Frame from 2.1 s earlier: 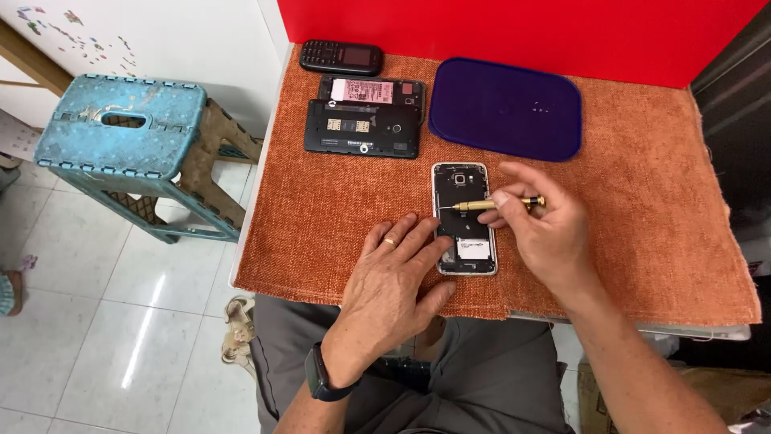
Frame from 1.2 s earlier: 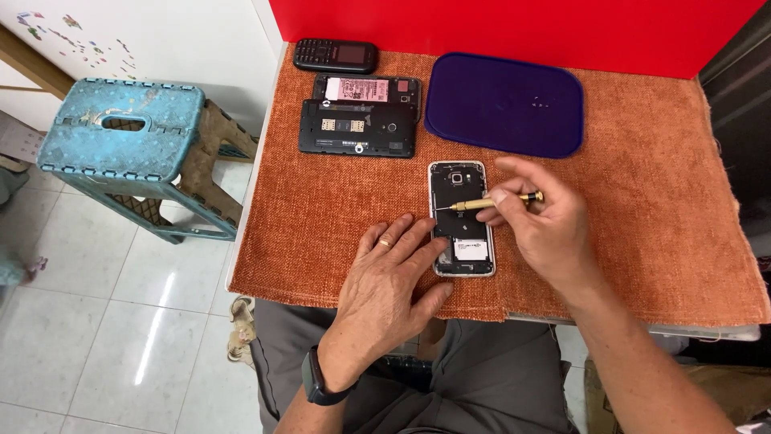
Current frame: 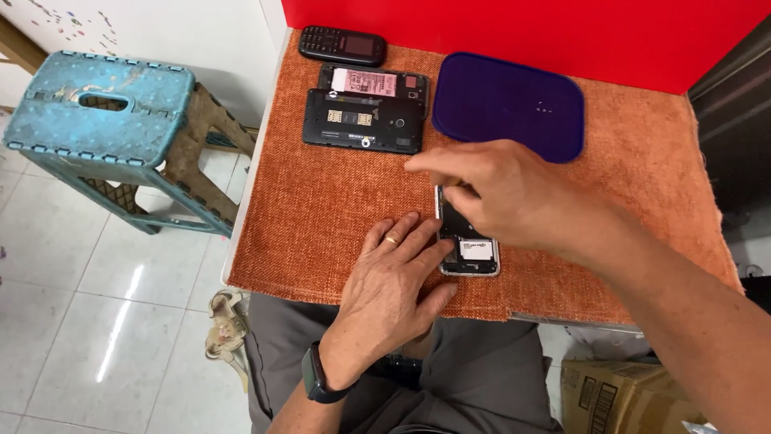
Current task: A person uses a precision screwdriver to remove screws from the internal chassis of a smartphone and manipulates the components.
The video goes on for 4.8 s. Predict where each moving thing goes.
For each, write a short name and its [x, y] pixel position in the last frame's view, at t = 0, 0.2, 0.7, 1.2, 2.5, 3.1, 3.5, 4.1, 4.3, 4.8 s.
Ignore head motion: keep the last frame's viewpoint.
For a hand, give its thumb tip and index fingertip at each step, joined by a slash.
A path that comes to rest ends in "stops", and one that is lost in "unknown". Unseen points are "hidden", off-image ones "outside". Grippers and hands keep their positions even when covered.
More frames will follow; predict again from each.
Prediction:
right hand: [445, 195]/[403, 169] [449, 178]/[420, 152] [448, 173]/[439, 155] [450, 177]/[407, 142] [447, 191]/[411, 162] [453, 179]/[414, 143] [455, 191]/[410, 149] [446, 169]/[442, 167] [452, 178]/[416, 140] [451, 171]/[427, 152]

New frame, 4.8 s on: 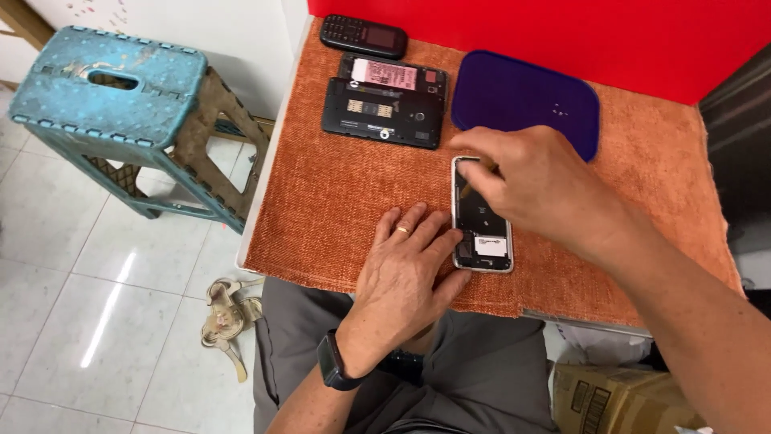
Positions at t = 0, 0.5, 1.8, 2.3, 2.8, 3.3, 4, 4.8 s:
right hand: [474, 164]/[450, 144] [472, 175]/[434, 143] [478, 196]/[506, 212] [466, 190]/[474, 188] [474, 176]/[498, 182] [460, 177]/[438, 149] [470, 188]/[433, 161] [469, 177]/[438, 159]

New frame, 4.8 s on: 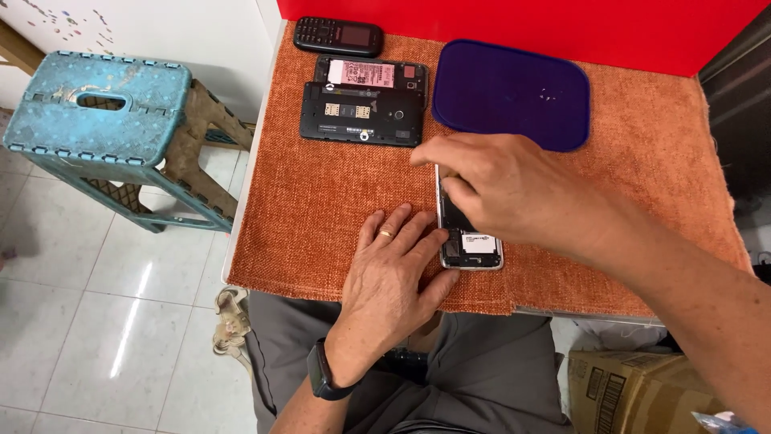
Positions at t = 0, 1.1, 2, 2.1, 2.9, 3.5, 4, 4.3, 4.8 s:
gold precision screwdriver: hidden hidden [475, 174] [477, 176] [458, 182] hidden hidden hidden hidden
left hand: [456, 273]/[445, 232] [456, 271]/[443, 232] [452, 270]/[440, 233] [454, 267]/[441, 231] [466, 263]/[449, 231] [472, 267]/[450, 228] stops
right hand: [448, 177]/[415, 159] [444, 156]/[433, 147] [464, 174]/[470, 180] [475, 179]/[458, 172] [461, 182]/[432, 165] [464, 167]/[412, 147] [436, 171]/[455, 192] [451, 170]/[459, 188] [470, 190]/[421, 194]

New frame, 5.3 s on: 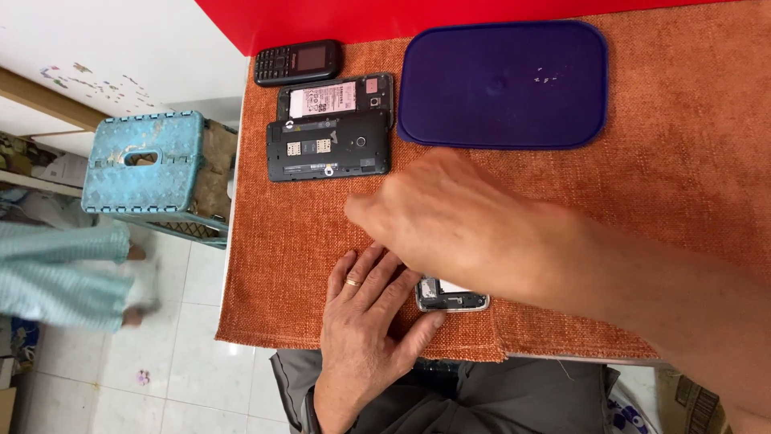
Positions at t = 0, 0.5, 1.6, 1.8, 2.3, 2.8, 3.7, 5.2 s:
left hand: [441, 310]/[419, 269] [445, 311]/[420, 268] [445, 308]/[419, 269] [444, 308]/[419, 270] [440, 306]/[421, 276] [441, 305]/[418, 279] [433, 311]/[416, 283] [428, 314]/[413, 283]
right hand: [394, 215]/[401, 239] [409, 205]/[368, 230] [402, 216]/[368, 237] [400, 221]/[404, 233] [404, 219]/[379, 234] [405, 250]/[354, 247] [382, 213]/[352, 203] [406, 213]/[369, 176]

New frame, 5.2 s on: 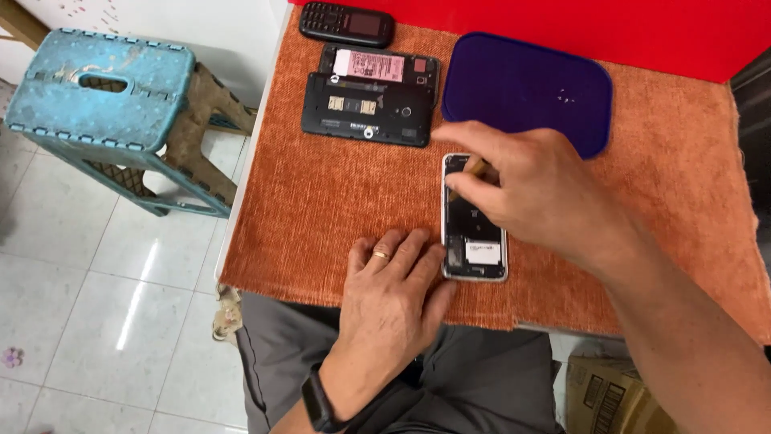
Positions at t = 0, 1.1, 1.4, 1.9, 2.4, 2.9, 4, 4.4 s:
gold precision screwdriver: [471, 171] [629, 101] [642, 101] [558, 216] [522, 233] stops
left hand: [454, 276]/[442, 246] [444, 279]/[428, 247] [443, 276]/[431, 246] [454, 270]/[438, 242] [457, 278]/[438, 232] [457, 282]/[442, 227] stops
right hand: [456, 177]/[432, 135] [635, 87]/[660, 57] [656, 79]/[676, 56] [561, 191]/[569, 169] [522, 212]/[536, 190] [516, 209]/[533, 188] [525, 211]/[542, 190] [516, 214]/[536, 190]

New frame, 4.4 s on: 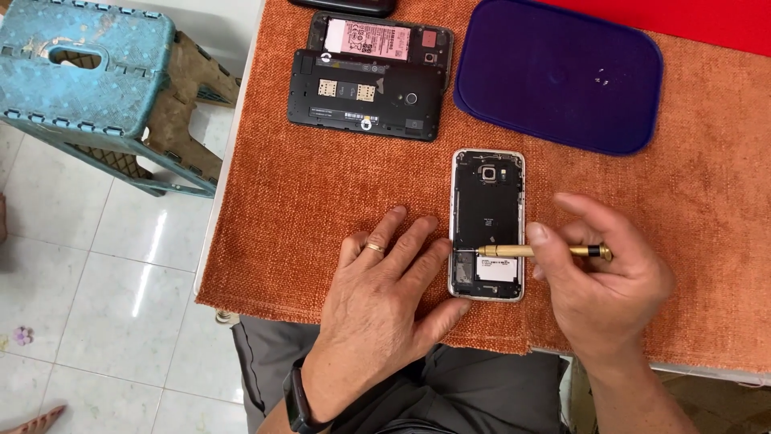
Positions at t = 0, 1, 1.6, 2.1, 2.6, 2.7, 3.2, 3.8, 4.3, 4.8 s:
gold precision screwdriver: [535, 251] [534, 262] [532, 243] [531, 242] [529, 242] [529, 243] [531, 243] [532, 248] [512, 250] [489, 249]
right hand: [533, 225]/[559, 199] [538, 240]/[561, 218] [536, 218]/[547, 195] [532, 213]/[541, 193] [531, 214]/[540, 194] [531, 212]/[540, 192] [534, 216]/[544, 195] [537, 219]/[549, 201] [489, 251]/[500, 188] [490, 254]/[461, 188]

